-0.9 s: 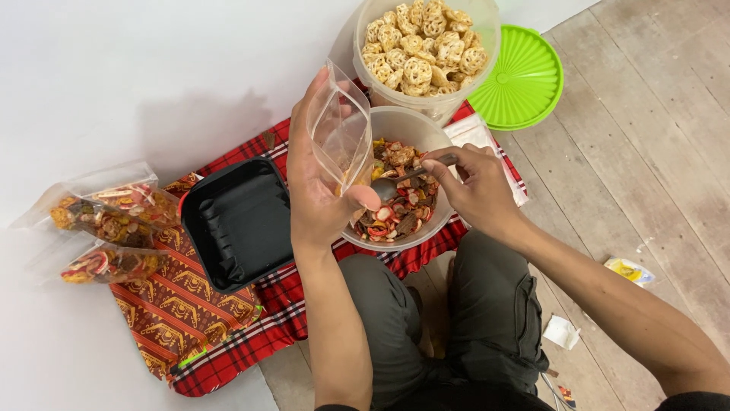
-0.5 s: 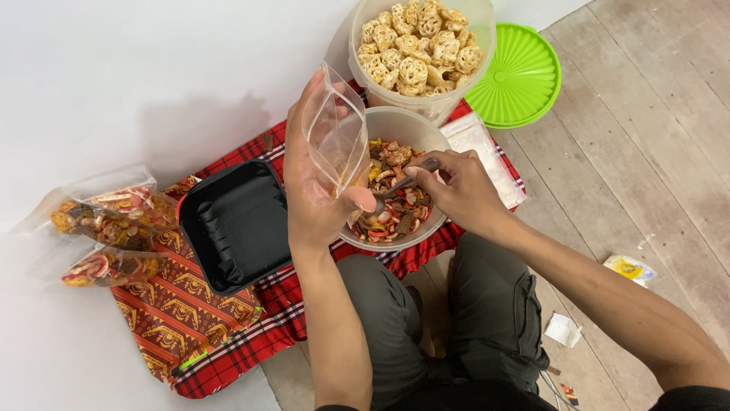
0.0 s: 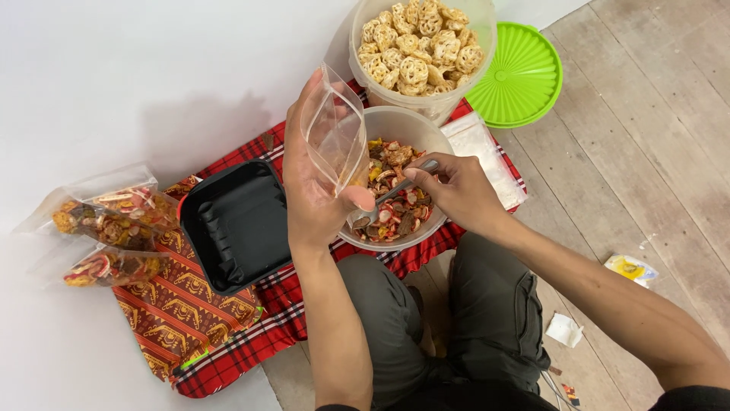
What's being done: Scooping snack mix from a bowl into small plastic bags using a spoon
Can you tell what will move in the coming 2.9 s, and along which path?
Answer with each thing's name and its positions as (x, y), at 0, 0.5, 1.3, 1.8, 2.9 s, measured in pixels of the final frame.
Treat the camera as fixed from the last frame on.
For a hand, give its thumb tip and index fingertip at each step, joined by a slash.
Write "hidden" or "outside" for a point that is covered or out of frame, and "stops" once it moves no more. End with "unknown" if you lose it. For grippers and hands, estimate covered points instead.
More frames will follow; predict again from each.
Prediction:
clear plastic zip bag: (336, 134) (334, 134) (334, 135) (327, 139) (385, 145)
metal spoon: (394, 192) (395, 193) (390, 203) (400, 206) (518, 46)
left hand: (362, 210)/(321, 83) (362, 211)/(318, 83) (362, 211)/(316, 84) (354, 211)/(301, 85) (431, 198)/(369, 83)
right hand: (408, 170)/(405, 178) (402, 185)/(397, 185) (404, 196)/(401, 194) (418, 187)/(415, 192) (596, 9)/(594, 9)

